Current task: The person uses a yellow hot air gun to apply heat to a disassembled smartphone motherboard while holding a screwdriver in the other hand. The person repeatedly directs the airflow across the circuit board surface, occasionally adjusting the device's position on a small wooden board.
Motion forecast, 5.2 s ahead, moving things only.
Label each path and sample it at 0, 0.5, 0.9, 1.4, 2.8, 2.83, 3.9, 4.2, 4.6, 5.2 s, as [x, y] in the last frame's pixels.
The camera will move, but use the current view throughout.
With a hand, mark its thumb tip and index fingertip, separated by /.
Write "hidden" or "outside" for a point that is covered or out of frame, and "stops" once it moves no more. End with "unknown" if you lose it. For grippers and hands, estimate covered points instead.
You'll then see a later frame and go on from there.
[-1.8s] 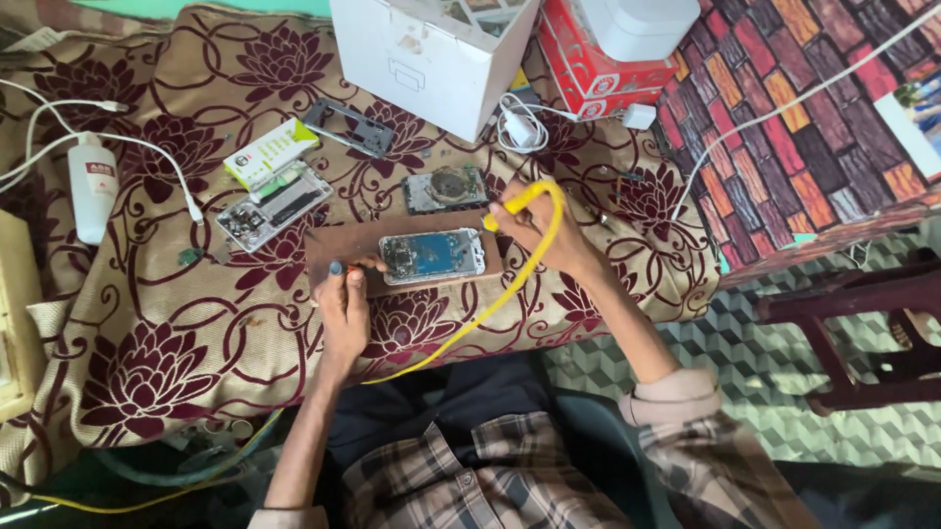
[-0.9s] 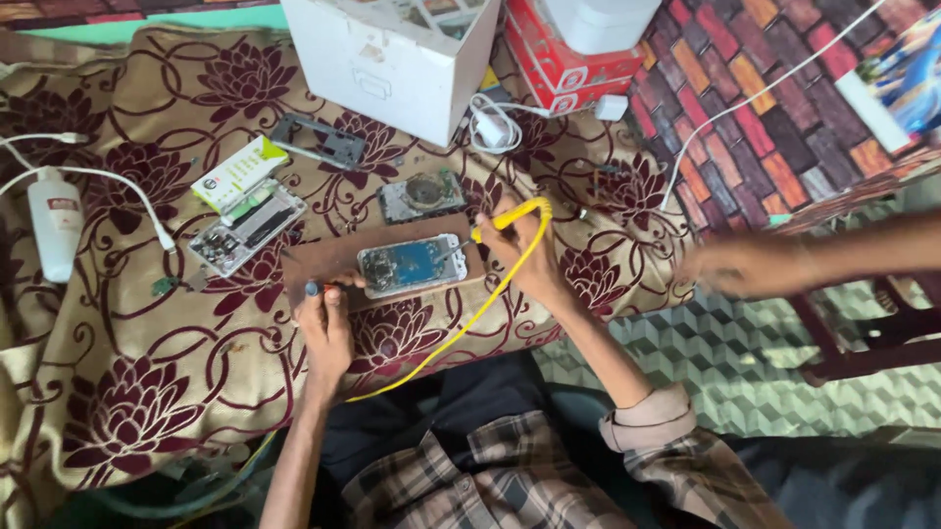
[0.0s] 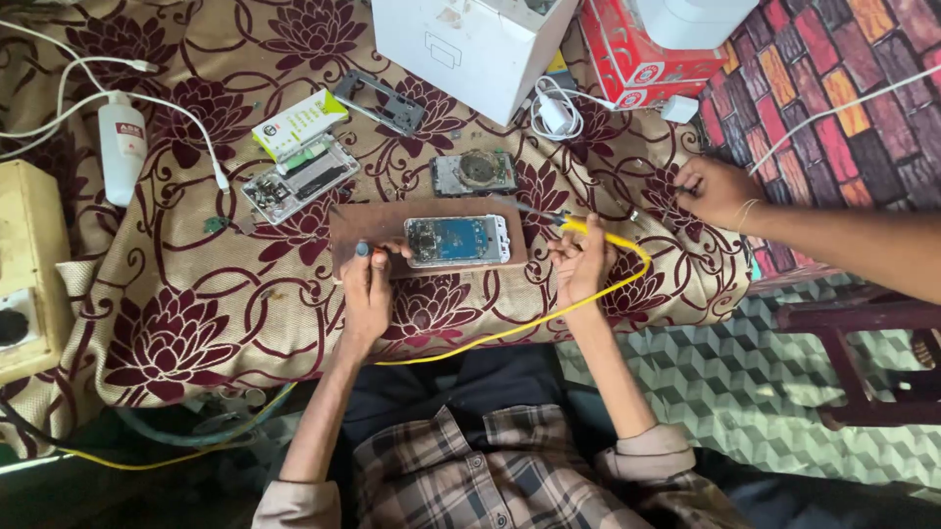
yellow soldering iron: [573, 225] [564, 216] [622, 213] [574, 258] [576, 267] [574, 269] [562, 272] stops
right hand: [596, 212]/[582, 224] [592, 199]/[566, 209] [657, 228]/[617, 216] [603, 251]/[576, 244] [612, 242]/[593, 248] [609, 245]/[588, 249] [583, 260]/[569, 254] stops

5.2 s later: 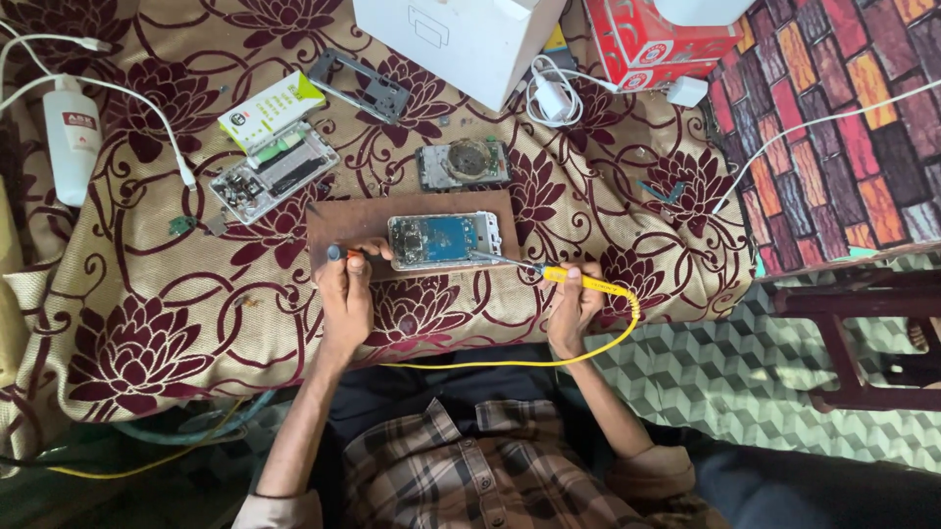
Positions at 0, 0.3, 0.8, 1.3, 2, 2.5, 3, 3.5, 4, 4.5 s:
yellow soldering iron: [556, 273] [557, 274] [561, 272] [555, 272] [566, 207] [548, 180] [522, 196] [518, 201] [509, 205] [509, 201]
right hand: [575, 260]/[567, 258] [574, 257]/[568, 258] [584, 259]/[575, 256] [572, 259]/[563, 260] [590, 198]/[569, 201] [564, 178]/[556, 171] [512, 197]/[525, 181] [509, 199]/[518, 181] [506, 203]/[512, 193] [506, 200]/[509, 192]

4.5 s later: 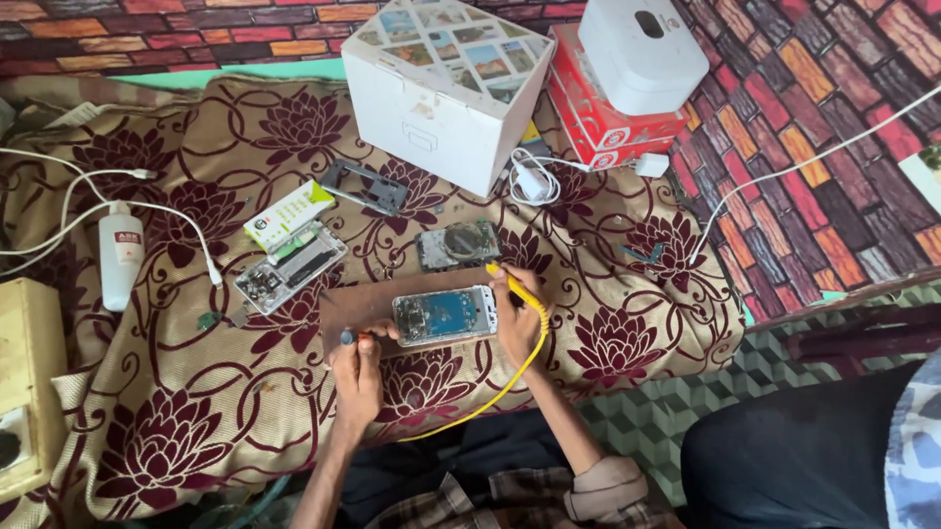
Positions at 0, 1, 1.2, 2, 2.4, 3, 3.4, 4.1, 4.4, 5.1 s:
yellow soldering iron: [501, 275] [572, 318] [563, 331] [559, 329] [556, 330] [553, 325] [549, 327] [558, 324] stops
right hand: [498, 273]/[500, 266] [611, 314]/[578, 311] [592, 314]/[568, 315] [592, 319]/[567, 313] [587, 315]/[559, 312] [583, 315]/[556, 306] [574, 315]/[548, 309] [587, 311]/[561, 306] [590, 310]/[561, 306] [594, 304]/[565, 309]

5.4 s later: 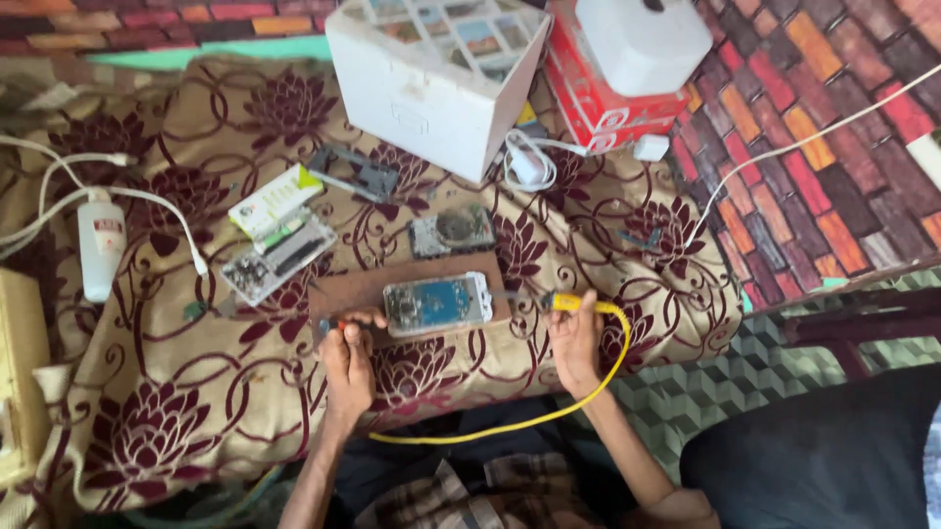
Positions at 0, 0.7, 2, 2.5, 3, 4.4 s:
yellow soldering iron: [565, 301] [550, 315] [549, 323] [543, 315] [514, 264] [556, 306]
right hand: [592, 289]/[567, 295] [580, 301]/[555, 302] [580, 306]/[562, 309] [563, 296]/[558, 311] [505, 247]/[524, 270] [591, 295]/[562, 291]

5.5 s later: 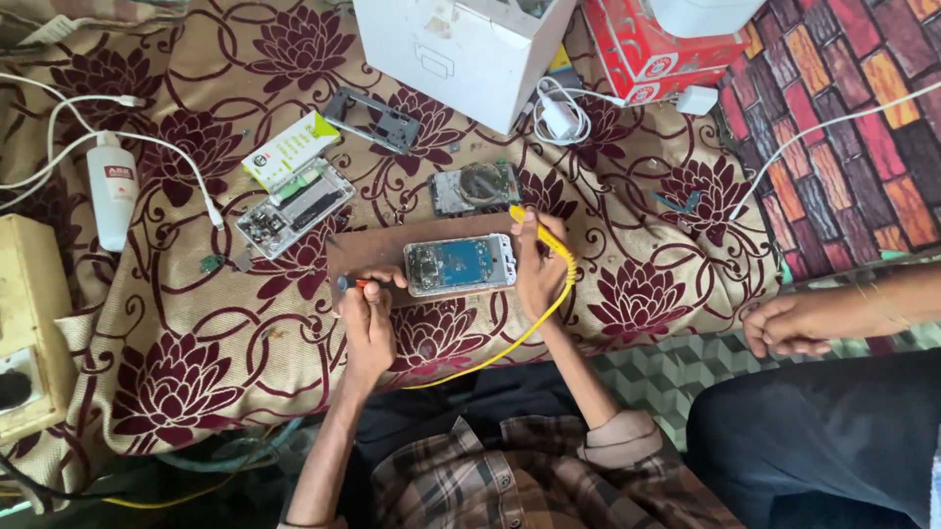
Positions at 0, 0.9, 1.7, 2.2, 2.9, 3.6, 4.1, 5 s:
yellow soldering iron: [526, 219] [519, 213] [552, 218] [590, 274] [576, 279] [565, 262] [540, 219] [525, 235]
right hand: [528, 218]/[525, 212] [521, 216]/[520, 211] [561, 225]/[556, 211] [632, 256]/[603, 262] [610, 267]/[587, 272] [580, 239]/[581, 261] [531, 202]/[536, 219] [487, 232]/[522, 250]

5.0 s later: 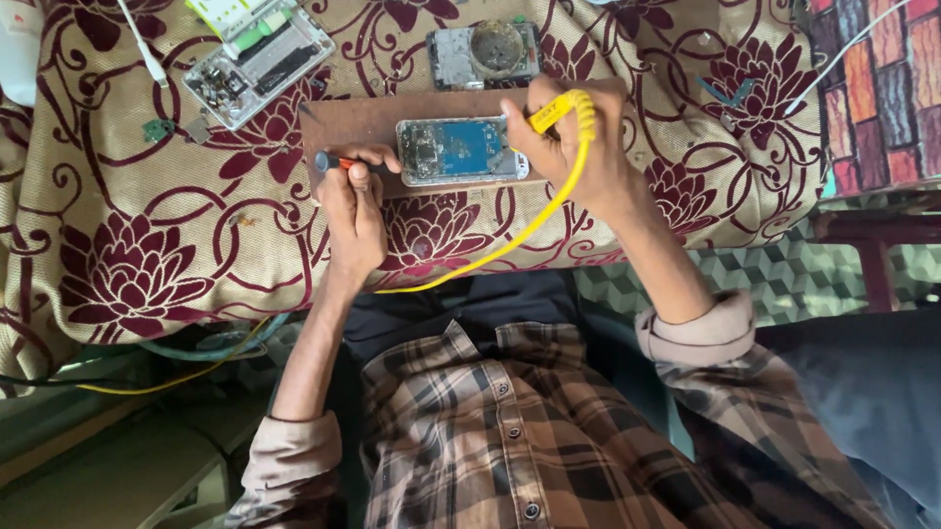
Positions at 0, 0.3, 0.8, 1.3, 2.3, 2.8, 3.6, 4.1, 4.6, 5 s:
yellow soldering iron: [548, 115] [550, 119] [556, 116] [577, 127] [568, 121] [574, 156] [599, 178] [594, 181] [583, 178] [576, 141]
right hand: [502, 107]/[543, 134] [522, 109]/[540, 133] [529, 104]/[552, 122] [574, 96]/[587, 130] [552, 113]/[562, 117] [572, 142]/[580, 164] [630, 169]/[614, 167] [623, 170]/[612, 177] [593, 160]/[601, 178] [567, 111]/[583, 143]

